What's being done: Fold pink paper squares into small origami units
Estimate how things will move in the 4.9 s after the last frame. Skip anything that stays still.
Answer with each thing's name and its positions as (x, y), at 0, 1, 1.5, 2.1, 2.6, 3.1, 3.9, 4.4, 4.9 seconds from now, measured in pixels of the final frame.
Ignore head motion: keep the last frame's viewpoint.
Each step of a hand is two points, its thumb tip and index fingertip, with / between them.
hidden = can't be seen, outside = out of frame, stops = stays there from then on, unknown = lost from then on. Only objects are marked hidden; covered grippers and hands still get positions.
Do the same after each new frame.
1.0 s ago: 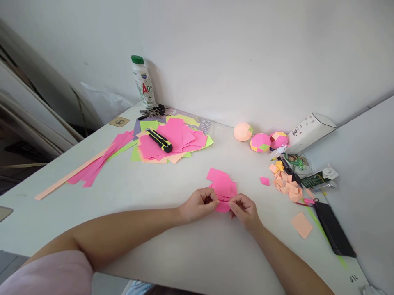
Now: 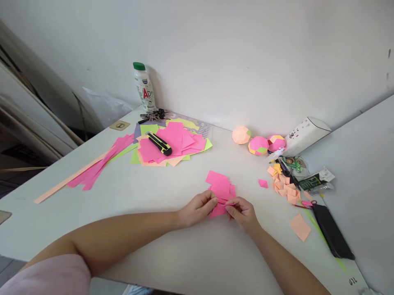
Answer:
left hand: (218, 199)/(213, 206) (219, 211)/(226, 210) (219, 211)/(229, 202) (220, 211)/(229, 208) (218, 210)/(228, 211) (219, 210)/(227, 213) (221, 209)/(223, 209) (222, 209)/(220, 212) (222, 208)/(217, 211)
right hand: (227, 206)/(226, 207) (223, 212)/(228, 217) (225, 211)/(224, 215) (226, 209)/(226, 207) (226, 209)/(227, 210) (226, 210)/(226, 213) (226, 209)/(220, 205) stops

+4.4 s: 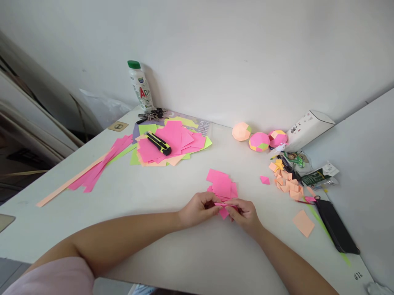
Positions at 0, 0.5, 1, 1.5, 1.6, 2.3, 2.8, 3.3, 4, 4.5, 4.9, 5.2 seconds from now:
left hand: (224, 207)/(222, 210) (223, 206)/(218, 209) (221, 206)/(216, 206) (221, 204)/(218, 203) (223, 209)/(219, 207) (221, 210)/(219, 209) (221, 214)/(219, 215) (219, 209)/(214, 209) (220, 199)/(216, 202) (221, 196)/(218, 196) (220, 197)/(220, 191) (221, 198)/(222, 192)
right hand: (227, 207)/(222, 206) (227, 208)/(221, 206) (227, 207)/(222, 207) (227, 207)/(222, 208) (225, 209)/(221, 211) (228, 207)/(227, 213) (226, 212)/(225, 218) (233, 203)/(234, 205) (232, 203)/(233, 208) (231, 204)/(230, 205) (229, 206)/(226, 204) (227, 208)/(223, 201)

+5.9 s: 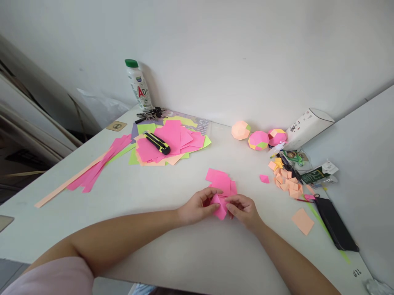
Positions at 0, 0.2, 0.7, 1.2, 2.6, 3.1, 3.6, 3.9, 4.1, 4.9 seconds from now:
left hand: (221, 205)/(222, 194) (221, 206)/(227, 198) (221, 206)/(226, 198) (221, 205)/(225, 197) (222, 207)/(221, 205) (222, 206)/(218, 208) (222, 208)/(217, 209) (223, 210)/(213, 212) (223, 209)/(208, 211) (222, 207)/(215, 210)
right hand: (227, 205)/(225, 202) (226, 206)/(225, 203) (225, 207)/(223, 204) (225, 207)/(222, 203) (225, 208)/(219, 207) (224, 207)/(221, 210) (223, 209)/(224, 216) (224, 212)/(226, 219) (226, 211)/(227, 218) (226, 204)/(227, 209)

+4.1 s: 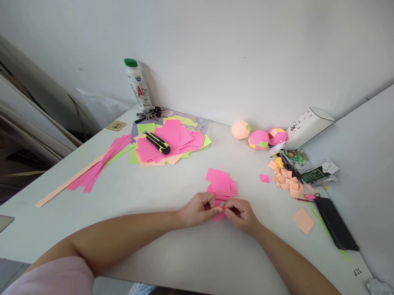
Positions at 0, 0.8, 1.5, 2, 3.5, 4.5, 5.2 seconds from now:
small folded pink paper: (223, 209) (223, 201) (222, 206) (220, 205) (219, 205) (221, 205) (222, 202)
left hand: (223, 209)/(209, 210) (223, 206)/(215, 209) (223, 208)/(223, 204) (223, 207)/(225, 203) (221, 207)/(221, 208) (222, 205)/(221, 209) (223, 204)/(225, 206)
right hand: (226, 210)/(227, 217) (227, 204)/(227, 209) (227, 205)/(222, 198) (225, 206)/(221, 199) (224, 208)/(222, 208) (225, 208)/(224, 211) (225, 205)/(223, 199)

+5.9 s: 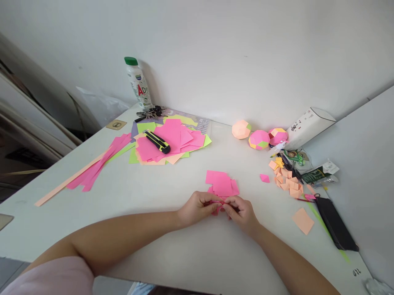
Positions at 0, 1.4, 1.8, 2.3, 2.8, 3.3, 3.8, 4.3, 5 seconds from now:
small folded pink paper: (222, 203) (219, 204) (220, 205) (221, 206) (222, 207) (221, 207) (222, 209) (227, 194) (221, 207)
left hand: (222, 205)/(225, 207) (222, 207)/(223, 207) (222, 206)/(220, 209) (219, 208)/(221, 211) (222, 209)/(220, 214) (222, 208)/(220, 214) (221, 209)/(213, 216) (218, 195)/(211, 207) (222, 202)/(215, 214)
right hand: (225, 206)/(224, 207) (225, 207)/(224, 209) (225, 208)/(224, 210) (224, 208)/(224, 212) (225, 210)/(229, 217) (225, 209)/(226, 218) (226, 211)/(225, 220) (235, 202)/(229, 198) (228, 212)/(222, 210)

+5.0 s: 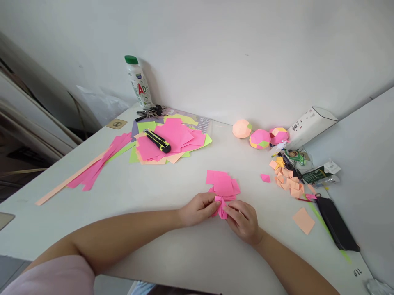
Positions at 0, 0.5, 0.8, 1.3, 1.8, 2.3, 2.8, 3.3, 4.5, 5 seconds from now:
left hand: (222, 201)/(215, 214) (220, 199)/(215, 212) (221, 200)/(213, 211) (221, 199)/(216, 212) (223, 203)/(219, 214) (221, 200)/(217, 216) (223, 201)/(222, 209) (223, 201)/(225, 203) (224, 200)/(226, 208) (223, 201)/(225, 209)
right hand: (228, 211)/(222, 209) (226, 214)/(223, 208) (229, 213)/(225, 209) (224, 215)/(224, 211) (228, 211)/(221, 210) (226, 218)/(219, 216) (226, 214)/(218, 214) (227, 209)/(219, 210) (225, 202)/(226, 207) (224, 201)/(225, 206)

